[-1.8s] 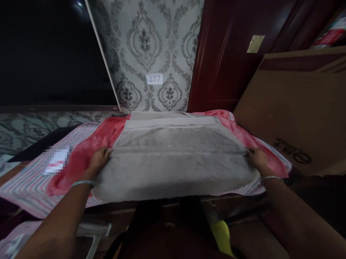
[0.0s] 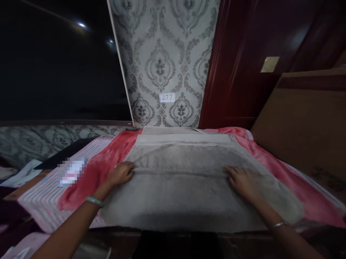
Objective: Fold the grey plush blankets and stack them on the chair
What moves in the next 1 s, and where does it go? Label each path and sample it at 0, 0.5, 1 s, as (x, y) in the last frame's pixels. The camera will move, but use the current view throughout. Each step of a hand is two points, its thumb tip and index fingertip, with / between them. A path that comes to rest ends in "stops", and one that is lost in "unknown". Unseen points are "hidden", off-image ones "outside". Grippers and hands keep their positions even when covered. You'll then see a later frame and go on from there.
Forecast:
left hand: (133, 171)/(136, 171) (140, 147)/(141, 146) (136, 143)/(136, 143)
right hand: (230, 177)/(223, 170) (214, 181)/(210, 176) (214, 182)/(211, 176)

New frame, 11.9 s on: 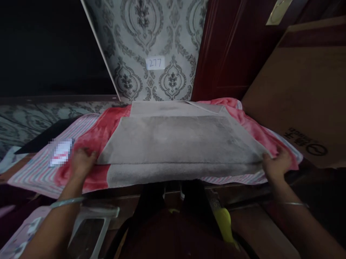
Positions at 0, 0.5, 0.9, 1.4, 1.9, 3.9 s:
grey plush blanket: (178, 144) (176, 140) (176, 140) (176, 140) (175, 135) (177, 136)
right hand: (258, 152)/(263, 146) (187, 139)/(183, 134) (218, 136)/(216, 130) (199, 128)/(198, 123) (228, 120)/(228, 122) (248, 136)/(250, 139)

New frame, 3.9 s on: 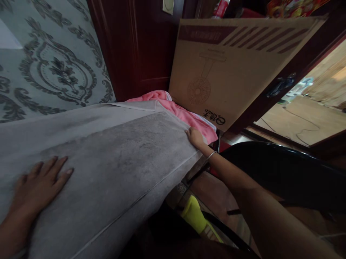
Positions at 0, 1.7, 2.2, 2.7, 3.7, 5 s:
grey plush blanket: (111, 173) (130, 166) (111, 186) (108, 187) stops
left hand: (68, 171)/(64, 159) outside unknown

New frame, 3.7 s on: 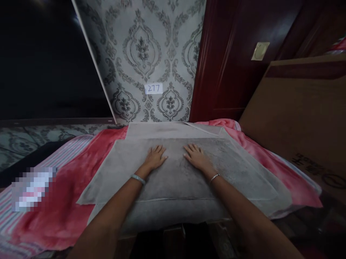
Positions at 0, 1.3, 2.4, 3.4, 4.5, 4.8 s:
left hand: (167, 158)/(166, 149) (148, 140)/(146, 135) (133, 163)/(134, 155) (132, 195)/(133, 180) (185, 205)/(186, 187) (184, 205)/(186, 188)
right hand: (184, 155)/(184, 148) (210, 141)/(211, 137) (220, 158)/(222, 152) (224, 181)/(223, 171) (186, 197)/(181, 182) (205, 181)/(204, 170)

